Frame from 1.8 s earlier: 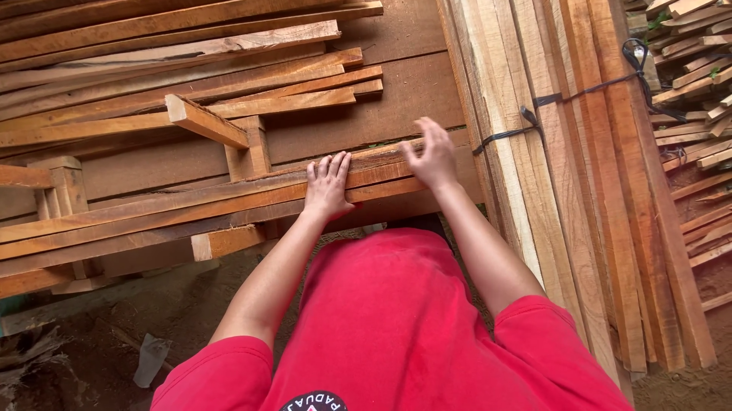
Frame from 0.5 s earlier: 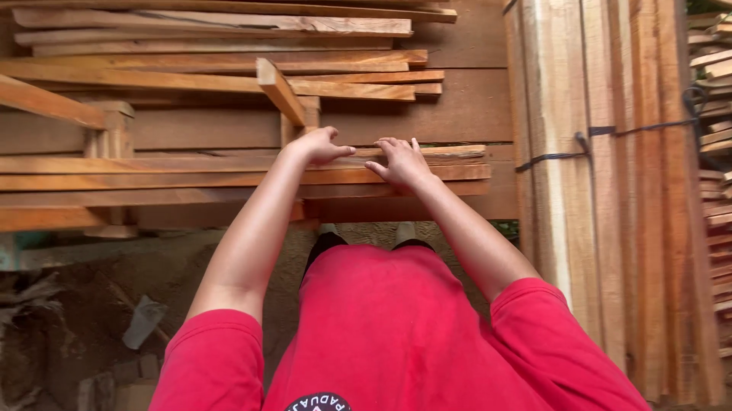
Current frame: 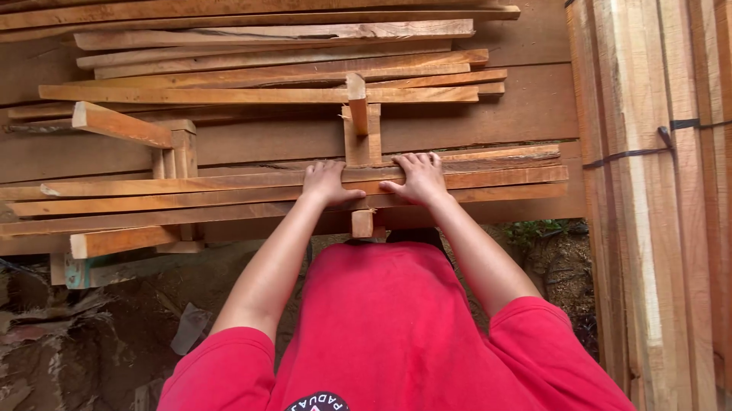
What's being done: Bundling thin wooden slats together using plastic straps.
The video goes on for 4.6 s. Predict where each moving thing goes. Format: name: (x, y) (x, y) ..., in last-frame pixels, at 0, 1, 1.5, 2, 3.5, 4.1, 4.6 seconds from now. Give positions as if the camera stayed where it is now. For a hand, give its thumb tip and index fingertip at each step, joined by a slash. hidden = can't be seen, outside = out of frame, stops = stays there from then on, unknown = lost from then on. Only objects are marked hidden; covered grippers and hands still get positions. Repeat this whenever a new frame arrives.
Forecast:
bundle of thin wooden slats: (280, 193) (275, 195) (279, 203) (277, 197) (272, 203) (265, 202) (261, 201)
left hand: (363, 194)/(343, 166) (362, 195)/(345, 166) (272, 199)/(261, 161) (263, 224)/(244, 171) (248, 200)/(263, 204) (226, 194)/(250, 202) (223, 197)/(244, 208)
right hand: (382, 183)/(394, 159) (386, 172)/(396, 160) (313, 140)/(334, 137) (258, 186)/(290, 185) (262, 199)/(293, 190) (247, 198)/(280, 189) (235, 199)/(269, 188)

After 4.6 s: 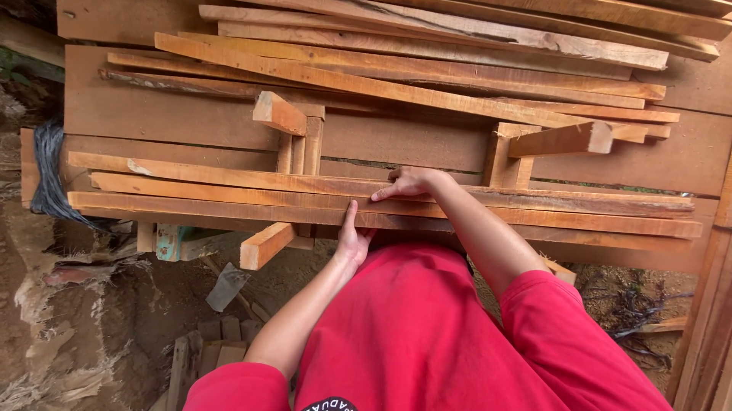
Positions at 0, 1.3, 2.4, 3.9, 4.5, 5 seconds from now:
bundle of thin wooden slats: (389, 203) (387, 209) (390, 210) (375, 171) (372, 171) (373, 177)
left hand: (354, 195)/(356, 202) (357, 198)/(357, 206) (322, 206)/(316, 223) (362, 199)/(373, 144) (354, 190)/(372, 142) (379, 210)/(369, 158)
right hand: (374, 202)/(392, 188) (375, 198)/(385, 178) (482, 231)/(466, 240) (411, 207)/(429, 145) (413, 209)/(427, 149) (414, 212)/(434, 164)

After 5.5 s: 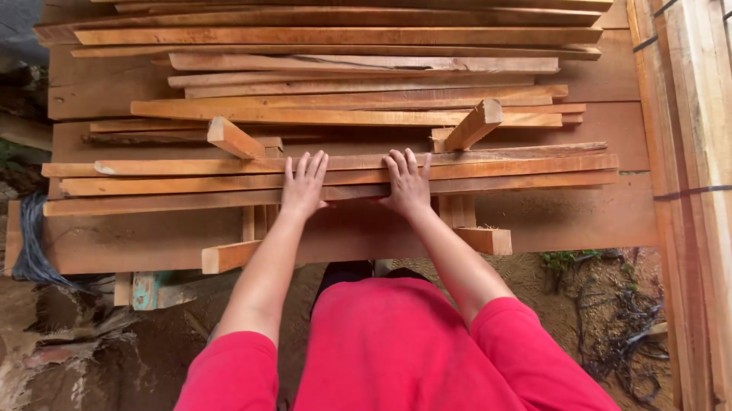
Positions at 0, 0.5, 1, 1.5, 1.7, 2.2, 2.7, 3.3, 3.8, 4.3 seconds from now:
bundle of thin wooden slats: (337, 177) (343, 179) (343, 186) (334, 182) (336, 182) (345, 183) (330, 176) (292, 177) (312, 169) (316, 171)
left hand: (320, 208)/(325, 157) (329, 202)/(327, 151) (337, 202)/(328, 154) (334, 202)/(327, 151) (332, 201)/(327, 150) (328, 195)/(319, 163) (167, 203)/(146, 176) (91, 227)/(85, 219) (83, 259)/(67, 257) (78, 251)/(64, 251)
right hand: (382, 205)/(387, 156) (382, 198)/(383, 143) (376, 197)/(382, 145) (380, 198)/(380, 143) (380, 198)/(380, 144) (321, 196)/(307, 164) (178, 199)/(188, 169) (155, 200)/(151, 170) (162, 198)/(158, 168) (164, 202)/(162, 168)

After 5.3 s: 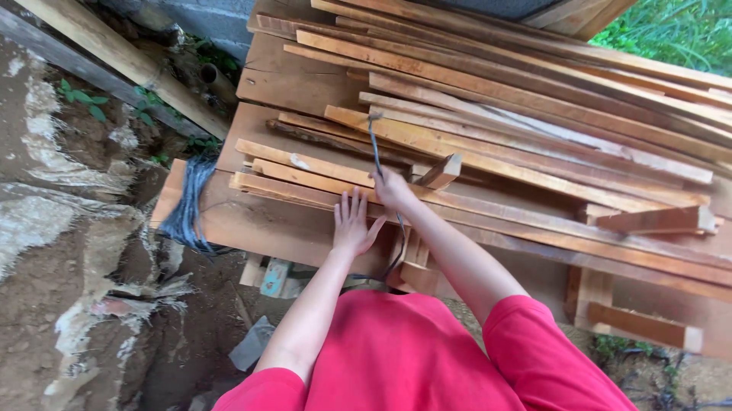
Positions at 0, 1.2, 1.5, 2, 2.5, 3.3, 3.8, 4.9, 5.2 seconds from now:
dark plastic strap: (399, 219) (381, 163) (354, 168) (323, 164) (288, 150) (356, 228) (375, 178) (366, 167) (363, 165)
left hand: (385, 218)/(366, 196) (319, 219)/(339, 217) (323, 210)/(342, 202) (322, 209)/(337, 203) (323, 216)/(333, 212) (362, 225)/(369, 219) (378, 186)/(385, 184) (364, 176)/(373, 183) (361, 172)/(371, 176)
right hand: (373, 173)/(374, 182) (381, 164)/(377, 164) (359, 164)/(369, 172) (379, 179)/(383, 182) (346, 161)/(372, 167) (376, 168)/(372, 171) (376, 171)/(387, 179) (370, 161)/(370, 168) (372, 165)/(373, 176)

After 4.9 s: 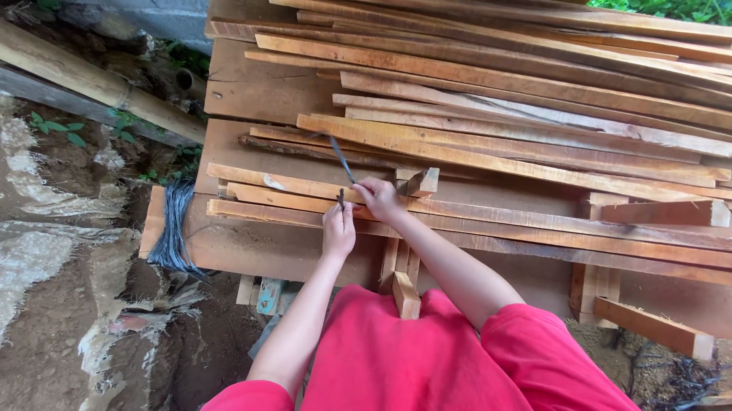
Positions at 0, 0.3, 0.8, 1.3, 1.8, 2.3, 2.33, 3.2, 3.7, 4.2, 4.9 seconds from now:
dark plastic strap: (350, 194) (346, 195) (346, 193) (346, 193) (356, 196) (355, 188) (355, 188) (351, 194) (351, 191) (362, 202) (364, 197)
left hand: (349, 206)/(360, 209) (344, 203)/(356, 204) (345, 202)/(358, 197) (351, 185)/(357, 179) (339, 186)/(324, 182) (352, 181)/(355, 190) (353, 182)/(355, 188) (355, 182)/(352, 180) (346, 175)/(344, 178) (343, 203)/(355, 212) (363, 215)/(374, 223)
right hand: (353, 187)/(355, 194) (354, 195)/(358, 205) (355, 192)/(356, 201) (348, 213)/(357, 215) (355, 190)/(366, 204) (359, 174)/(364, 190) (359, 174)/(363, 189) (363, 186)/(361, 188) (356, 185)/(350, 183) (372, 169)/(372, 176) (370, 178)/(367, 182)

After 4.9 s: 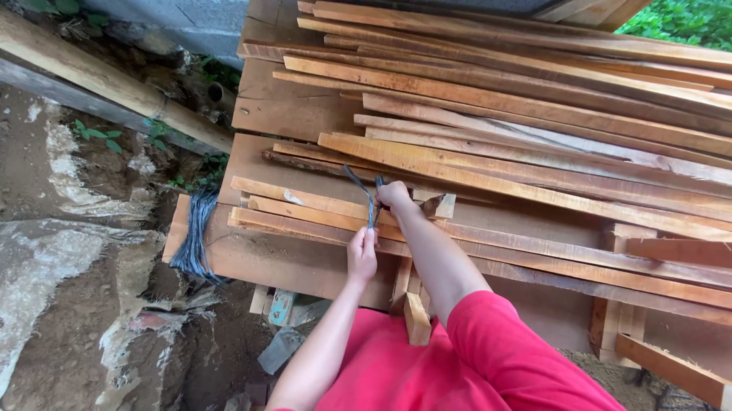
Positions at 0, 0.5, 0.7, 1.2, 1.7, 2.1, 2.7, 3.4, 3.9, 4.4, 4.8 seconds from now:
dark plastic strap: (373, 212) (370, 184) (380, 200) (369, 215) (374, 212) (369, 212) (377, 212) (371, 216) (369, 199) stops
left hand: (369, 230)/(379, 238) (366, 184)/(369, 200) (376, 206)/(378, 222) (366, 221)/(369, 234) (372, 214)/(374, 204) (375, 210)/(376, 217) (373, 213)/(374, 214) (369, 205)/(371, 206) (364, 163)/(365, 166) (362, 195)/(368, 193) (362, 198)/(359, 198)

